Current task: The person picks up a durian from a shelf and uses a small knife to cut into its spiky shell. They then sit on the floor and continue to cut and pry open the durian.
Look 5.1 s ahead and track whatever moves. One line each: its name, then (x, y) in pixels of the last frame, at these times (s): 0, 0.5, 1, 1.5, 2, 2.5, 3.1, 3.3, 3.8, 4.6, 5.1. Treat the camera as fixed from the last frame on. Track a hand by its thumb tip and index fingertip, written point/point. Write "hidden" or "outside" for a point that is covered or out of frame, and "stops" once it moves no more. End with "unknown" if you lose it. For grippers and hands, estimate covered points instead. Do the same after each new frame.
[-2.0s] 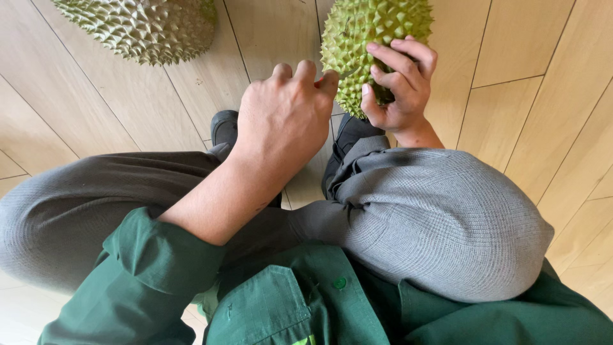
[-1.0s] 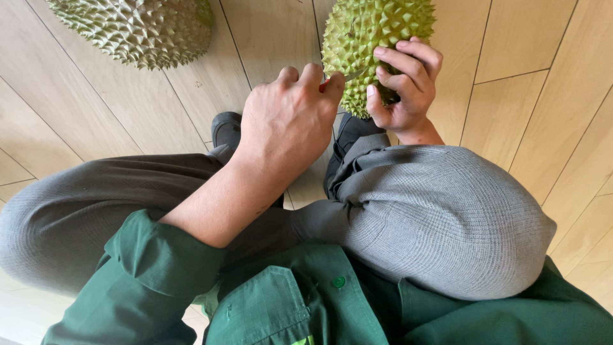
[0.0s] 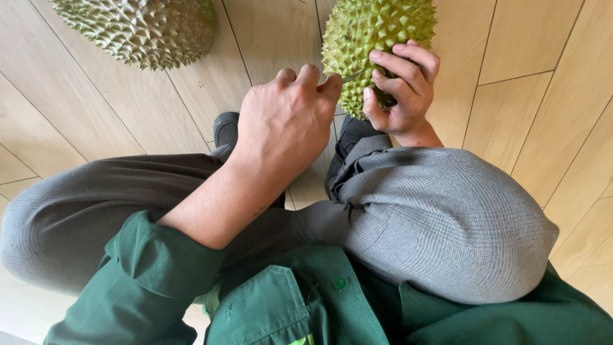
bright green durian: (378, 44) (380, 35) (377, 35) (378, 31) (382, 36) (378, 36) (377, 41) (377, 42) (377, 45) stops
small knife: (342, 80) hidden hidden hidden (334, 78) (347, 83) (350, 87) (350, 87) (352, 93) hidden hidden
left hand: (320, 103)/(324, 85) (330, 106)/(321, 93) (326, 111)/(315, 99) (325, 112)/(314, 98) (316, 116)/(312, 84) (333, 129)/(324, 82) (338, 129)/(329, 81) (339, 128)/(330, 82) (343, 127)/(330, 83) (351, 122)/(340, 127) (346, 125)/(332, 130)
right hand: (366, 86)/(376, 82) (355, 85)/(364, 84) (355, 85)/(364, 82) (356, 84)/(362, 81) (366, 78)/(378, 79) (371, 76)/(386, 80) (366, 80)/(380, 84) (365, 81)/(378, 85) (359, 85)/(371, 87) (351, 107)/(361, 99) (355, 108)/(360, 108)

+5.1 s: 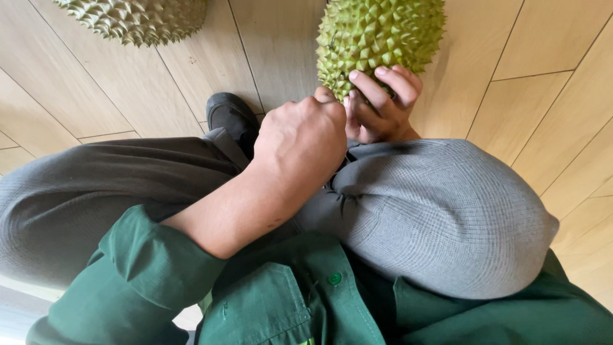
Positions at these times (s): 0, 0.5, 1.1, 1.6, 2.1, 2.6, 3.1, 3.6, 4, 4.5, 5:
bright green durian: (380, 36) (381, 40) (379, 42) (385, 47) (386, 48) (389, 45) (385, 47) (388, 48) (388, 44) (390, 39) (397, 44)
small knife: hidden hidden hidden (335, 100) (357, 100) (359, 98) (357, 96) (356, 94) (356, 92) (355, 89) (359, 103)
left hand: (339, 121)/(324, 126) (341, 120)/(326, 120) (333, 128)/(323, 124) (321, 149)/(318, 112) (342, 138)/(335, 99) (344, 139)/(338, 97) (347, 132)/(337, 104) (346, 128)/(337, 123) (348, 126)/(337, 121) (348, 130)/(337, 123) (341, 142)/(333, 114)
right hand: (351, 101)/(356, 100) (352, 100)/(357, 97) (353, 98)/(359, 98) (362, 90)/(374, 89) (367, 88)/(381, 89) (368, 88)/(383, 89) (361, 88)/(374, 91) (355, 99)/(363, 100) (359, 100)/(366, 100) (361, 91)/(371, 94) (369, 93)/(377, 90)

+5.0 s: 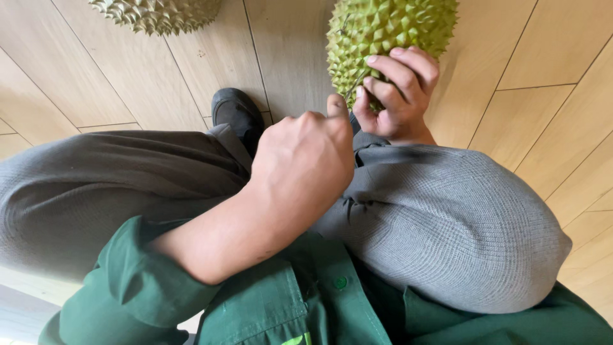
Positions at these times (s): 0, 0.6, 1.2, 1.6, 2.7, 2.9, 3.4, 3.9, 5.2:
bright green durian: (390, 36) (396, 34) (400, 28) (401, 27) (399, 30) (399, 22) (398, 31) (391, 46) (394, 47)
small knife: (349, 95) hidden hidden hidden (356, 44) (375, 46) (353, 52) (345, 50) hidden
left hand: (329, 135)/(323, 105) (338, 124)/(341, 74) (343, 115)/(344, 69) (346, 115)/(346, 68) (341, 48)/(340, 51) (359, 78)/(349, 79) (338, 52)/(329, 50) (334, 52)/(333, 51) (363, 58)/(354, 65)
right hand: (360, 86)/(368, 83) (389, 67)/(401, 50) (389, 66)/(402, 37) (389, 67)/(402, 40) (386, 78)/(394, 53) (383, 75)/(389, 52) (381, 85)/(388, 66) (382, 89)/(387, 71) (384, 81)/(397, 55)

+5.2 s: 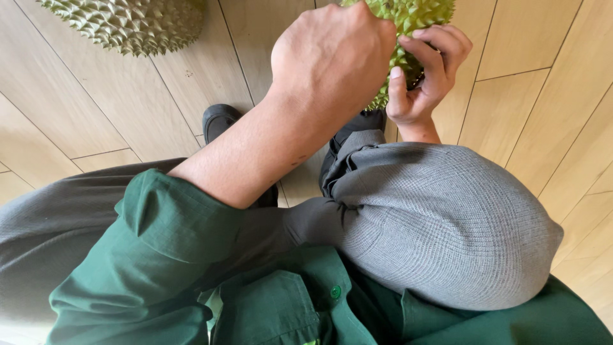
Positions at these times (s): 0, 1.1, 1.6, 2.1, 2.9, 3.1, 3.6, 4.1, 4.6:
bright green durian: (400, 33) (403, 30) (404, 25) (407, 27) (396, 51) (398, 61) (398, 66) (399, 64) (407, 64)
small knife: hidden (369, 37) (363, 29) (365, 30) (360, 50) (367, 56) (384, 70) hidden hidden
left hand: (373, 44)/(364, 52) (359, 39)/(350, 31) (351, 34)/(333, 36) (355, 35)/(347, 34) (351, 51)/(331, 43) (358, 65)/(349, 72) (355, 70)/(346, 76) (361, 81)/(348, 90) (369, 108)/(355, 90)
right hand: (392, 67)/(403, 41) (399, 71)/(414, 50) (401, 66)/(416, 43) (403, 63)/(422, 40) (387, 88)/(404, 68) (387, 96)/(397, 76) (382, 102)/(390, 85) (376, 100)/(386, 83) (377, 102)/(383, 86)

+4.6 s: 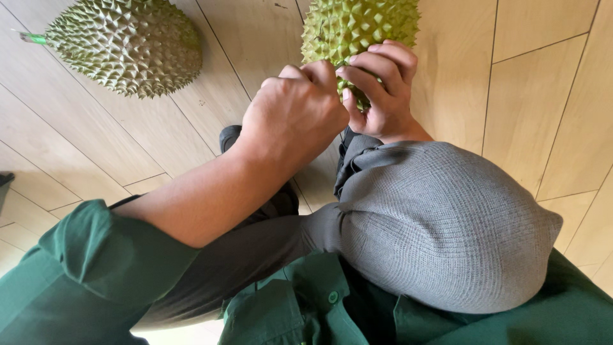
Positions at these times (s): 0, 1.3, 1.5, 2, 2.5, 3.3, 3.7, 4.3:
bright green durian: (360, 40) (354, 36) (351, 40) (338, 32) (333, 28) (347, 25) (334, 24) (326, 19)
small knife: hidden (312, 76) (296, 86) (298, 78) (299, 73) (300, 41) (287, 35) (286, 31)
left hand: (331, 102)/(311, 88) (298, 116)/(287, 99) (276, 132)/(268, 101) (284, 129)/(277, 78) (288, 119)/(275, 78) (289, 40)/(277, 34) (271, 41)/(264, 40) (272, 37)/(267, 34)
right hand: (343, 88)/(343, 71) (338, 90)/(328, 76) (335, 91)/(338, 67) (334, 80)/(341, 42) (331, 79)/(339, 43) (353, 77)/(354, 44) (348, 58)/(345, 38) (341, 57)/(340, 33)

